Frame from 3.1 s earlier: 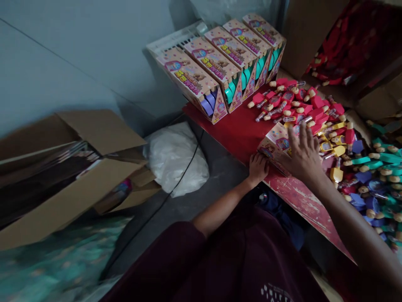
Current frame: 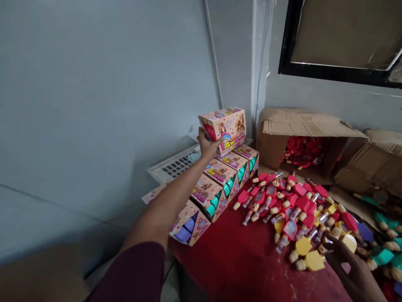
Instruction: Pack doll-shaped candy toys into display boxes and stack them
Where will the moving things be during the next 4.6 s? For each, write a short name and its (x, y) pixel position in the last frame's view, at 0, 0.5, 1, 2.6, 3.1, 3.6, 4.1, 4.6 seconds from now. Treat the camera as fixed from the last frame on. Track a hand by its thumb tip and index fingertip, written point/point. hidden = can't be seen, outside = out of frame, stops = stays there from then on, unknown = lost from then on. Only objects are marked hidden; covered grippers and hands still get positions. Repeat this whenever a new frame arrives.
filled pink display box: (224, 130) hidden hidden hidden (250, 163) stops
right hand: (327, 254)/(323, 240) (315, 265)/(310, 253) outside unknown

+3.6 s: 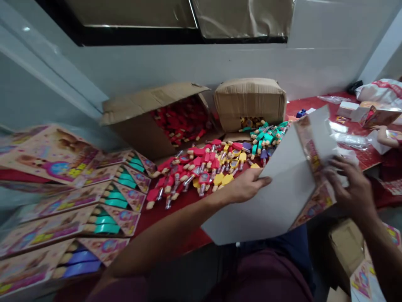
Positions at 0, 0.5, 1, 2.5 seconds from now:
foldable printed display box with white interior: (280, 185) (198, 204) (210, 202) (216, 230)
left hand: (271, 180)/(276, 181) (202, 202)/(204, 200) (201, 214)/(201, 219) (219, 227)/(222, 224)
right hand: (322, 171)/(323, 159) (257, 176)/(259, 176) (255, 184)/(261, 195) (229, 235)/(236, 258)

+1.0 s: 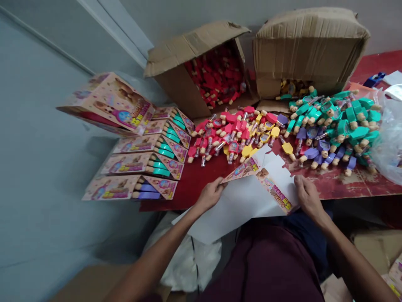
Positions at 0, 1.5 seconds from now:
foldable printed display box with white interior: (242, 197) (244, 221)
left hand: (228, 185)/(228, 188) (246, 212)/(248, 206)
right hand: (293, 176)/(295, 188) (253, 219)/(256, 239)

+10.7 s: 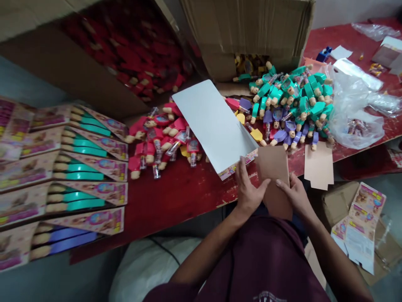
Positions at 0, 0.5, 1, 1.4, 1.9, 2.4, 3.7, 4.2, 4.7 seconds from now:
foldable printed display box with white interior: (217, 132) (217, 132) (217, 132) (217, 132) (228, 129) (234, 118) (237, 109) (247, 110) (251, 106)
tan cardboard insert: (275, 180) (283, 176) (276, 171) (220, 143) (239, 163) (250, 180) (253, 172) (249, 171) (240, 172)
left hand: (272, 179)/(256, 159) (265, 167)/(260, 160) (247, 169)/(240, 150) (210, 150)/(195, 139) (225, 165)/(222, 160) (238, 186)/(234, 178) (241, 169)/(241, 167) (253, 183)/(248, 168) (211, 176)/(204, 168)
right hand: (277, 182)/(277, 179) (308, 181)/(323, 168) (296, 169)/(311, 149) (249, 133)/(240, 118) (256, 152)/(250, 146) (266, 174)/(261, 170) (262, 173)/(258, 168) (253, 177)/(250, 166) (250, 174)/(247, 165)

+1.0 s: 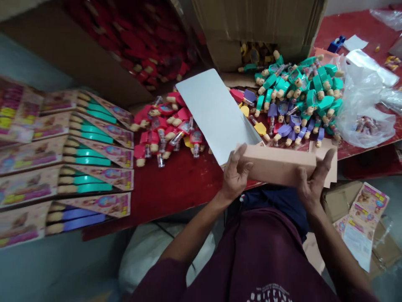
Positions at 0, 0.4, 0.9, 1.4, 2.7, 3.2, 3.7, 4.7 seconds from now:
foldable printed display box with white interior: (219, 122) (219, 122) (230, 122) (238, 110) (240, 101) (251, 102) (255, 98) (251, 108)
tan cardboard insert: (278, 165) (224, 134) (242, 156) (252, 173) (255, 166) (251, 165) (242, 165) (238, 163)
left hand: (249, 162)/(242, 142) (212, 142)/(197, 130) (226, 157)/(224, 153) (239, 179)/(235, 171) (242, 162)/(243, 160) (254, 177)/(250, 162) (213, 168)/(206, 160) (236, 192)/(232, 180)
right hand: (298, 164)/(315, 145) (252, 126)/(243, 110) (259, 146)/(253, 139) (268, 169)/(263, 165) (264, 167)/(260, 162) (255, 170)/(252, 160) (251, 167)/(249, 159) unknown

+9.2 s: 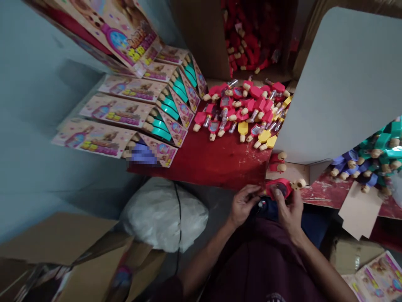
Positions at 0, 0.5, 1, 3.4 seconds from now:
left hand: (259, 195)/(259, 186) (273, 147)/(279, 147) (271, 147)/(278, 154) unknown
right hand: (277, 190)/(279, 184) (280, 197)/(275, 188) (281, 186)/(275, 178) (275, 154)/(273, 147)

